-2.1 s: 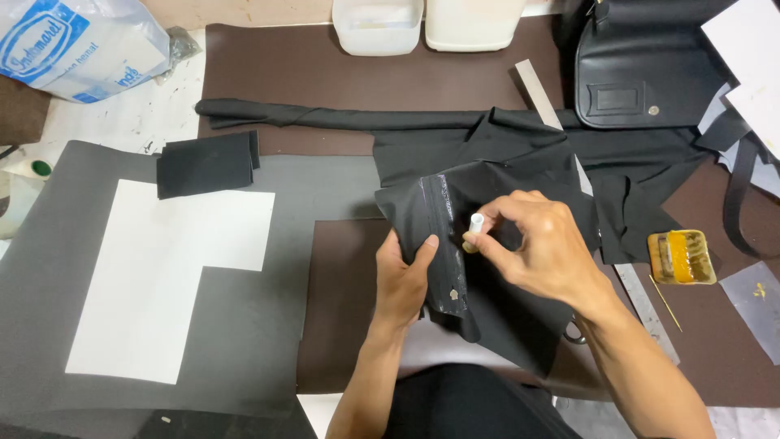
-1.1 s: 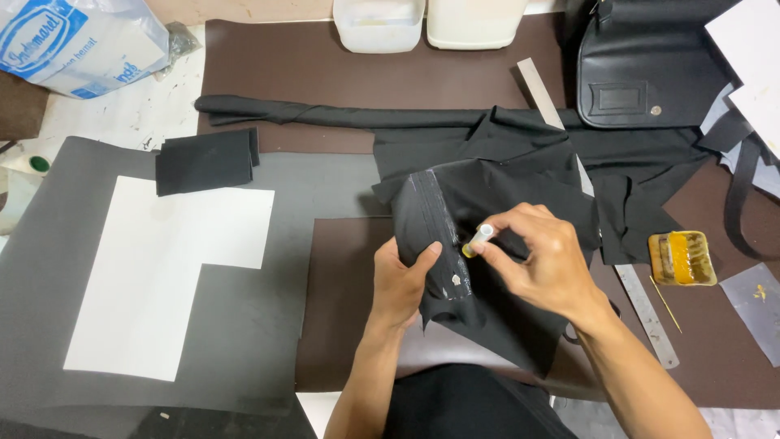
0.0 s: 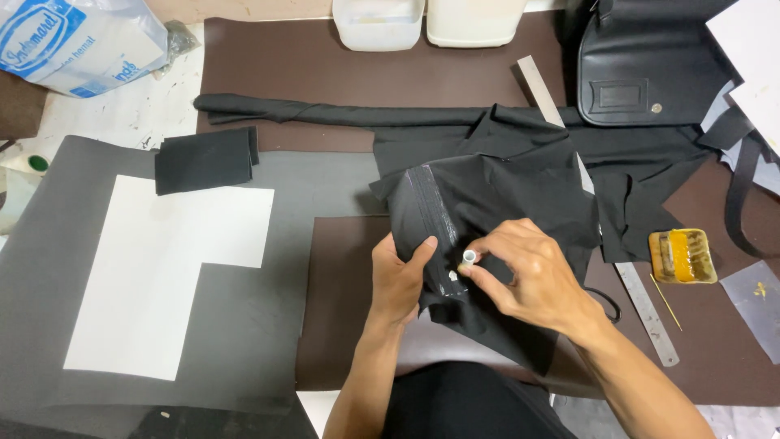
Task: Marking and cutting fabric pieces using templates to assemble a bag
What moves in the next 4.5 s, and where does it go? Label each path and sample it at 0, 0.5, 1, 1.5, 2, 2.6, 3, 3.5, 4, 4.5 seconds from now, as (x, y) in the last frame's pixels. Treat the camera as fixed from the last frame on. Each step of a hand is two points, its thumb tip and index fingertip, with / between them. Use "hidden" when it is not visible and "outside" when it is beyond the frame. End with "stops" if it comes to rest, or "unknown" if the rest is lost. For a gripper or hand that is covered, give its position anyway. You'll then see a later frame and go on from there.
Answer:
large black fabric panel with zipper: (490, 232) (491, 232) (492, 242) (490, 235) (491, 245) (486, 247) (485, 248) (489, 242) (487, 229) (489, 234)
white glue applicator stick: (468, 259) (484, 282) (477, 229) (482, 259) (478, 190) (473, 169) (467, 209) (465, 235) (463, 259) (479, 293)
left hand: (440, 237)/(438, 237) (435, 230)/(432, 232) (450, 247)/(445, 250) (447, 248)/(445, 247) (454, 255)/(449, 245) (452, 257)/(448, 245) (451, 250)/(447, 237) (447, 246)/(442, 236) (438, 239)/(430, 230) (427, 233)/(421, 223)
right hand: (462, 265)/(472, 259) (479, 286)/(487, 278) (471, 232)/(482, 226) (477, 264)/(487, 255) (475, 191)/(487, 185) (465, 170)/(479, 166) (460, 215)/(474, 210) (458, 243)/(468, 237) (457, 266)/(469, 261) (474, 300)/(483, 292)

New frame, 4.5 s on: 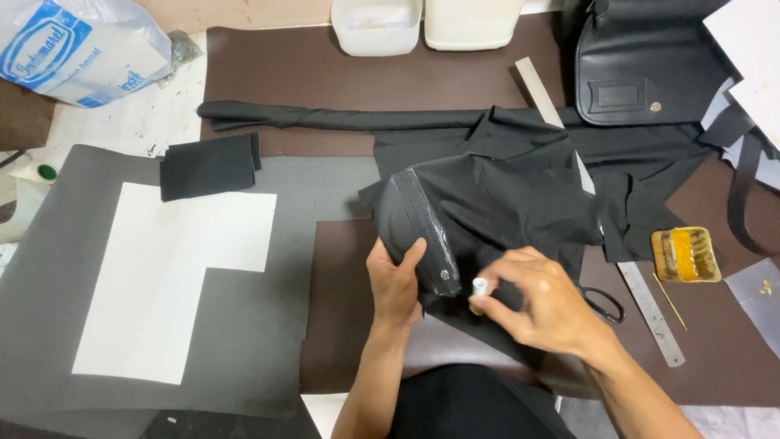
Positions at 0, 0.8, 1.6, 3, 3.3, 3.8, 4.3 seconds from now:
large black fabric panel with zipper: (487, 234) (441, 137) (435, 227) (424, 245) (427, 256) (438, 230) (434, 225)
white glue applicator stick: (479, 293) (622, 304) (716, 297) (752, 303) stops
yellow glue container: (685, 255) (685, 255) (685, 255) (685, 255) (685, 255) (679, 246) (734, 257)
left hand: (427, 234)/(420, 224) (338, 164)/(313, 127) (437, 317)/(423, 302) (360, 292)/(344, 263) (352, 282)/(341, 267) (390, 234)/(392, 218) (352, 247)/(355, 237)
right hand: (474, 300)/(483, 292) (626, 301)/(626, 300) (700, 307)/(718, 307) (506, 272)/(505, 247) (516, 261)/(521, 256) (652, 204)/(735, 184) (699, 250)/outside

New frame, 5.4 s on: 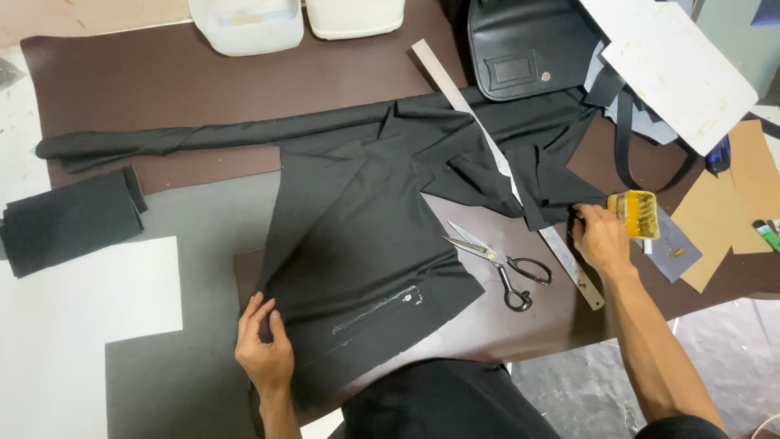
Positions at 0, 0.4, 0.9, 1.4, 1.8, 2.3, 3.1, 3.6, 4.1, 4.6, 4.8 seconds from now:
small black fabric piece: (551, 189) (569, 184) (591, 163) (551, 285) (502, 404) outside (392, 354) stops
left hand: (272, 313)/(272, 301) (260, 319)/(260, 308) (264, 323)/(264, 309) (440, 335)/(413, 299) (464, 375)/(474, 375) outside (342, 350)/(338, 349) (341, 340)/(335, 340) (340, 346)/(336, 342) stops
right hand: (581, 222)/(577, 207) (605, 191)/(607, 191) (631, 162)/(635, 158) (594, 283)/(596, 271) (526, 382)/(512, 367) (493, 426)/(474, 414) (422, 308)/(424, 308) stops

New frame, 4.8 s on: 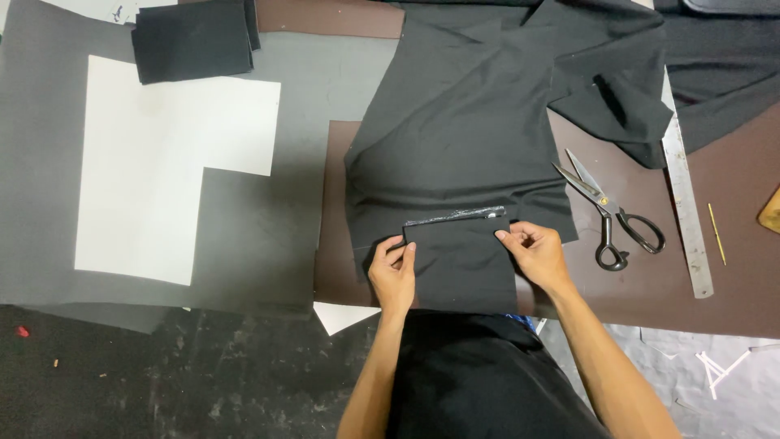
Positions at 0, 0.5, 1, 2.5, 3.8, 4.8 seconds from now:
left hand: (412, 245)/(402, 239) (423, 273)/(407, 264) (415, 246)/(397, 239) (412, 241)/(394, 235) (413, 231)/(389, 226) (405, 242)/(414, 232)
right hand: (502, 235)/(503, 236) (523, 263)/(521, 264) (507, 236)/(510, 237) (510, 226)/(509, 226) stops

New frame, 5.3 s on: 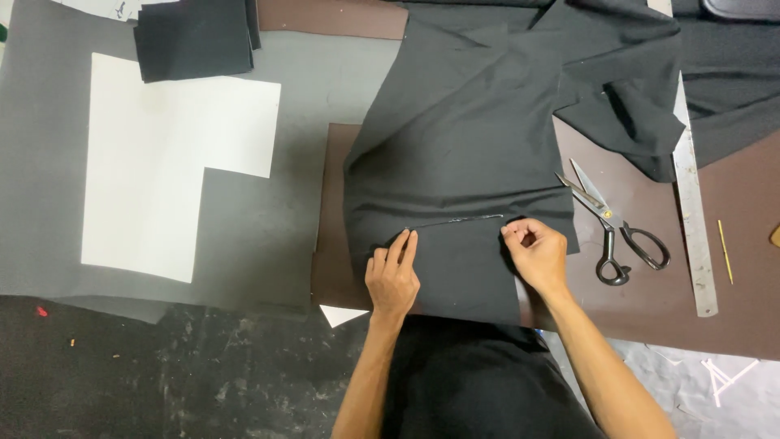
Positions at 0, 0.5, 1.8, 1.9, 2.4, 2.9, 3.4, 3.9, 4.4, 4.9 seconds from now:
small black fabric piece: (463, 271) (463, 271) (474, 276) (478, 276) (479, 276) (480, 275) (480, 276) (468, 275) (463, 277) (453, 280)
left hand: (400, 253)/(413, 236) (399, 256)/(414, 238) (473, 266)/(471, 234) (479, 266)/(479, 235) (484, 264)/(480, 228) (486, 264)/(479, 226) (485, 263)/(475, 224) (457, 271)/(448, 231) (432, 270)/(413, 235) (434, 273)/(414, 234)
right hand: (507, 232)/(509, 232) (507, 231)/(509, 234) (505, 249)/(493, 219) (506, 251)/(490, 218) (526, 245)/(508, 212) (527, 243)/(509, 211) (518, 243)/(496, 206) (515, 245)/(496, 207) (514, 243)/(497, 207) (459, 263)/(436, 227)

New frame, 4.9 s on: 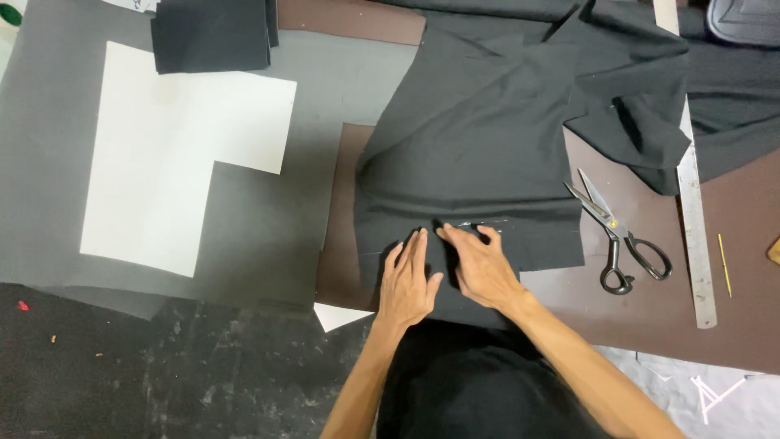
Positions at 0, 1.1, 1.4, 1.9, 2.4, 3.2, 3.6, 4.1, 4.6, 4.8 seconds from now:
small black fabric piece: (461, 280) (466, 277) (464, 281) (466, 278) (480, 278) (491, 279) (490, 278) (476, 276) stops
left hand: (442, 273)/(424, 234) (451, 271)/(425, 234) (462, 272)/(441, 232) (445, 270)/(419, 232) (479, 265)/(457, 224) (490, 264)/(477, 221) (489, 264)/(480, 223) (440, 270)/(424, 232) (421, 261)/(409, 230) (391, 262)/(375, 242)
right hand: (466, 265)/(445, 228) (505, 256)/(483, 222) (474, 262)/(449, 225) (497, 259)/(473, 224) (513, 248)/(492, 208) (533, 235)/(506, 209) (553, 235)/(519, 213) (549, 234)/(518, 217) (554, 248)/(541, 221) (581, 249)/(586, 227)

